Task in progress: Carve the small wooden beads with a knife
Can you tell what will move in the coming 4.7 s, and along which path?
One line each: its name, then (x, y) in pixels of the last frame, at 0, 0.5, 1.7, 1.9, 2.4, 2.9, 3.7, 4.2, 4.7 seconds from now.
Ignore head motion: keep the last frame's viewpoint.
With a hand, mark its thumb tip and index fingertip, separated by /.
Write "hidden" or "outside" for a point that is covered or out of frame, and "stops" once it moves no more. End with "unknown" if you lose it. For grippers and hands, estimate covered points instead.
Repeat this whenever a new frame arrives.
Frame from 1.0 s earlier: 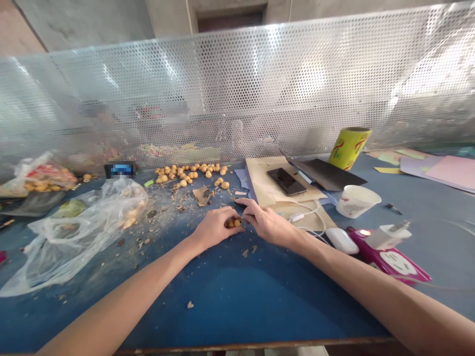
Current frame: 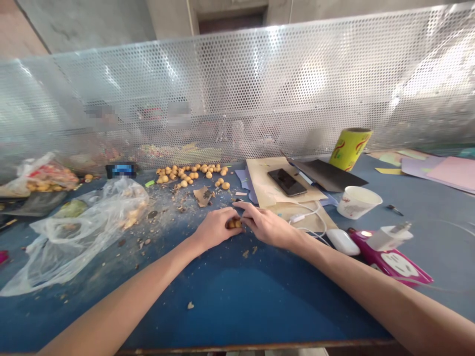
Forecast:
left hand: (242, 229)/(238, 224) (241, 229)/(237, 224) (243, 228)/(237, 223) (243, 228)/(237, 223) (239, 224)/(235, 211) (236, 224)/(239, 216) (240, 226)/(233, 221) stops
right hand: (245, 220)/(234, 204) (244, 219)/(234, 203) (248, 223)/(246, 227) (249, 222)/(246, 227) (246, 223)/(242, 227) (247, 221)/(241, 222) (247, 220)/(245, 225) stops

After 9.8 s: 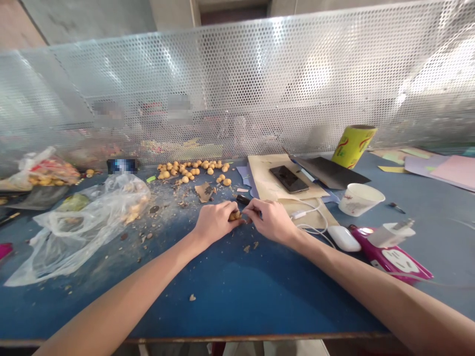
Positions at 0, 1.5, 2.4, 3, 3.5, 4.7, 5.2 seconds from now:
left hand: (244, 221)/(233, 215) (243, 220)/(233, 214) (241, 219)/(234, 214) (241, 218)/(240, 214) (239, 216)/(241, 214) stops

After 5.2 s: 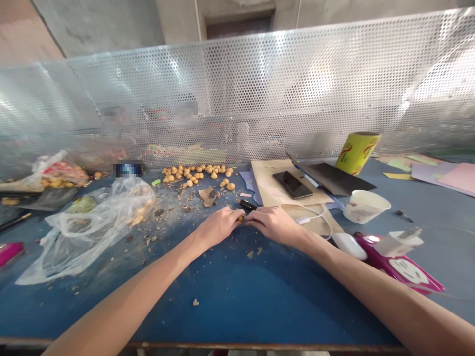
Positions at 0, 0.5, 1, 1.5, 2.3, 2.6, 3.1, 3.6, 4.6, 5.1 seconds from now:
right hand: (250, 220)/(248, 220) (251, 219)/(250, 219) (252, 218)/(251, 219) (252, 214)/(251, 218) (252, 213)/(248, 218) (253, 211)/(252, 215) (251, 214)/(251, 217) stops

